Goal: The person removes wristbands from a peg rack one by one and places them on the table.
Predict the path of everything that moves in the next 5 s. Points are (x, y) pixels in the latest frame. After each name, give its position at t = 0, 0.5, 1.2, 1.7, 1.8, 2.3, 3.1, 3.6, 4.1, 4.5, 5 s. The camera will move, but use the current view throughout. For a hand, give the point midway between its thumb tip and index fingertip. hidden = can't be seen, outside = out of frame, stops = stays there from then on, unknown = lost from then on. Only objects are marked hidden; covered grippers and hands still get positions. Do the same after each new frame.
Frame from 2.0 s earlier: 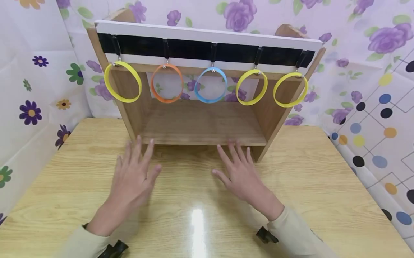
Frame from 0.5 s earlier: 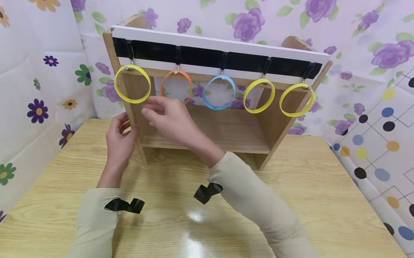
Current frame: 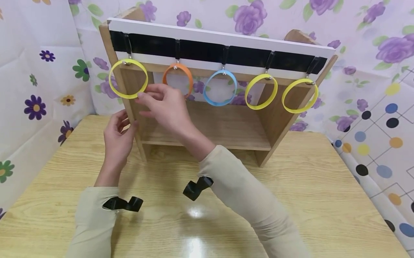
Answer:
yellow wristband: (128, 79) (122, 79) (92, 87) (122, 109) (132, 107) (164, 125) (205, 145) (219, 153) (232, 162) (232, 172) (232, 177)
right hand: (140, 93) (134, 94) (115, 96) (141, 114) (149, 114) (178, 127) (213, 144) (225, 152) (238, 160) (239, 170) (238, 173)

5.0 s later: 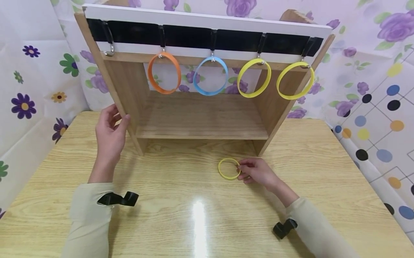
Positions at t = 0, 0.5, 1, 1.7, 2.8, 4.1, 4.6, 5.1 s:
orange wristband: (164, 73) (164, 73) (164, 73) (164, 73) (165, 73) (156, 67) (174, 103) (198, 126)
right hand: (236, 165) (239, 162) (240, 150) (214, 122) (169, 93) (167, 86) (185, 113) (206, 128)

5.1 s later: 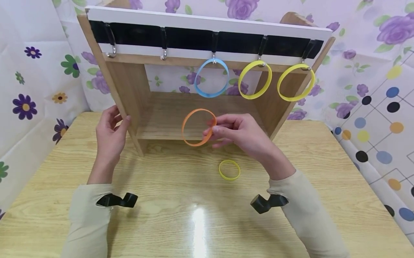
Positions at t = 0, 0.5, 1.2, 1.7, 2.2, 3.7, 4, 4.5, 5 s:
orange wristband: (199, 128) (220, 140) (242, 157) (251, 165) (252, 168) stops
right hand: (207, 129) (226, 139) (246, 153) (253, 160) (256, 163) (251, 155) (244, 150) (228, 125) (209, 105)

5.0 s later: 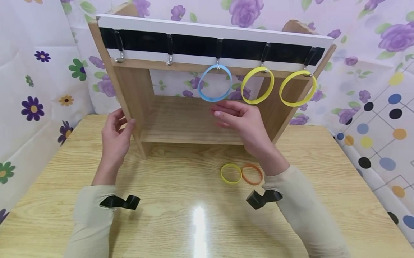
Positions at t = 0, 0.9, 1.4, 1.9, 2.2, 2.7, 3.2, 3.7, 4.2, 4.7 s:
blue wristband: (215, 83) (219, 79) (224, 76) (236, 103) (244, 121) (258, 137) (261, 151) (269, 161) (274, 170) (274, 175)
right hand: (213, 109) (213, 94) (219, 92) (235, 115) (249, 127) (261, 142) (265, 151) (273, 159) (278, 167) (277, 171)

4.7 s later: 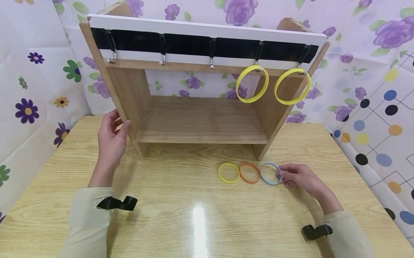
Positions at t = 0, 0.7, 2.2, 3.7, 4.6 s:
yellow wristband: (252, 84) (252, 84) (252, 84) (247, 80) (227, 151)
right hand: (275, 170) (275, 168) (249, 112) (245, 98) (234, 151)

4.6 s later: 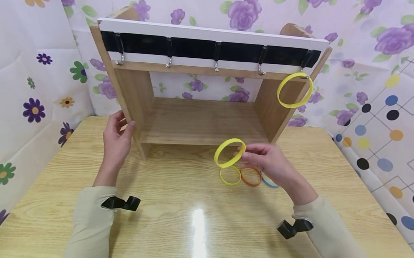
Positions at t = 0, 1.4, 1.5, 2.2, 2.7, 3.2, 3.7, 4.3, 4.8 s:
yellow wristband: (230, 153) (234, 197) stops
right hand: (236, 153) (240, 189) (239, 190) (238, 190) (246, 178) (259, 154) (272, 134) (282, 110) (287, 106)

